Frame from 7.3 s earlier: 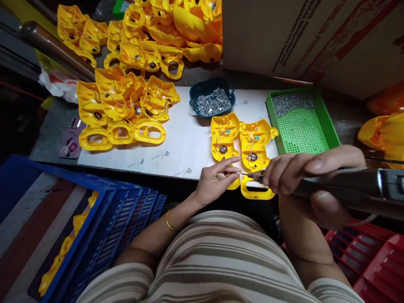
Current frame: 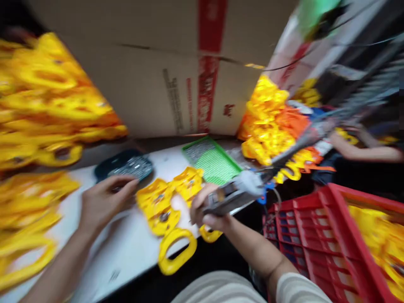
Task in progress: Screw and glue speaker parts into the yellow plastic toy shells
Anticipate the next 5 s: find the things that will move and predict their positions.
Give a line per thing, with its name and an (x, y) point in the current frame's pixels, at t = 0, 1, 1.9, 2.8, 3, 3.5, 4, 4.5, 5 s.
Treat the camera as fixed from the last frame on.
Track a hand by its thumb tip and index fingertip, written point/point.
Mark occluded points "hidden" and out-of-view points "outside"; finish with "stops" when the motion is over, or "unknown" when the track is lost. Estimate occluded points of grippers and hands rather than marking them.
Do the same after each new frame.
grey electric screwdriver: (232, 194) (198, 218) (188, 223) (179, 224) (181, 223) (173, 223) (169, 207) (166, 201) hidden
left hand: (137, 184)/(134, 181) (175, 234)/(179, 225) (178, 236)/(185, 232) (181, 237)/(188, 237) (181, 236)/(186, 230) (179, 235)/(185, 230) (177, 231)/(145, 213) (178, 230)/(146, 212) (177, 230)/(149, 212)
right hand: (204, 232)/(198, 210) (200, 228)/(193, 213) (191, 228)/(186, 216) (179, 236)/(173, 222) (182, 231)/(171, 221) (176, 235)/(164, 222) (157, 224)/(153, 210) (147, 227)/(144, 211) unknown

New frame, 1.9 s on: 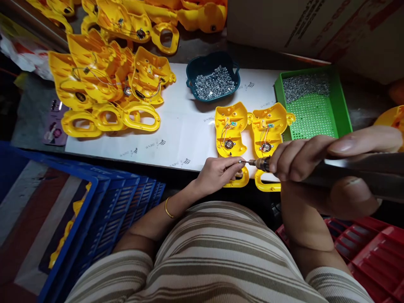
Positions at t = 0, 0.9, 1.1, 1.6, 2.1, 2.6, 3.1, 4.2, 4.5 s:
grey electric screwdriver: (344, 173) (327, 166) (328, 165) (317, 158) (303, 131) (288, 121) hidden (288, 151) (287, 146)
left hand: (243, 166)/(247, 166) (243, 167)/(246, 171) (244, 167)/(247, 165) (243, 166)/(246, 165) (239, 160)/(216, 129) (239, 160)/(217, 129) (239, 160)/(219, 129) (234, 158)/(233, 157) (234, 159)/(234, 160)
right hand: (344, 183)/(346, 160) (311, 180)/(307, 154) (311, 176)/(302, 152) (303, 175)/(292, 147) (260, 145)/(260, 124) (237, 141)/(238, 121) unknown

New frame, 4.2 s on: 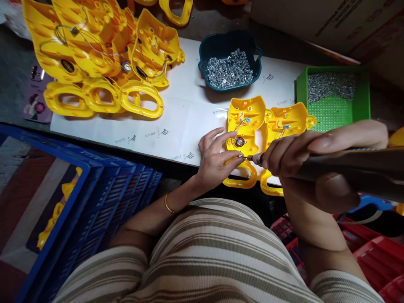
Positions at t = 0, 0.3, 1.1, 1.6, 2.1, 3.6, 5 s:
grey electric screwdriver: (341, 168) (342, 163) (325, 131) (330, 135) (333, 137) outside outside
yellow toy shell with speaker: (243, 137) (244, 137) (243, 138) (243, 137) (242, 141) (232, 121) (232, 115)
yellow toy shell with speaker: (283, 140) (283, 140) (283, 140) (283, 140) (283, 140) (280, 159) (256, 163)
left hand: (243, 158)/(241, 156) (244, 159)/(242, 159) (245, 159)/(230, 133) (244, 157)/(231, 135) (241, 155)/(232, 136) (220, 166)/(225, 166) (264, 181)/(277, 135)
right hand: (325, 185)/(322, 155) (310, 181)/(306, 156) (272, 146)/(276, 121) unknown

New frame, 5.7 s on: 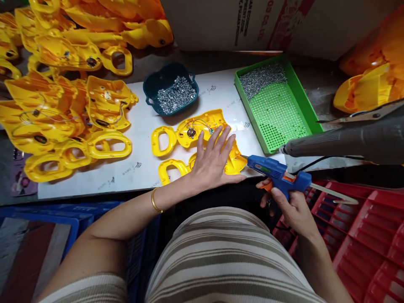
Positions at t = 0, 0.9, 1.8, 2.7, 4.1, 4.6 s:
blue hot glue gun: (280, 176) (283, 176) (279, 177) (263, 139) stops
right hand: (271, 188)/(262, 186) (272, 191)/(270, 197) (272, 191)/(268, 196) (252, 153)/(249, 156) (251, 152)/(261, 169) (251, 153)/(259, 171)

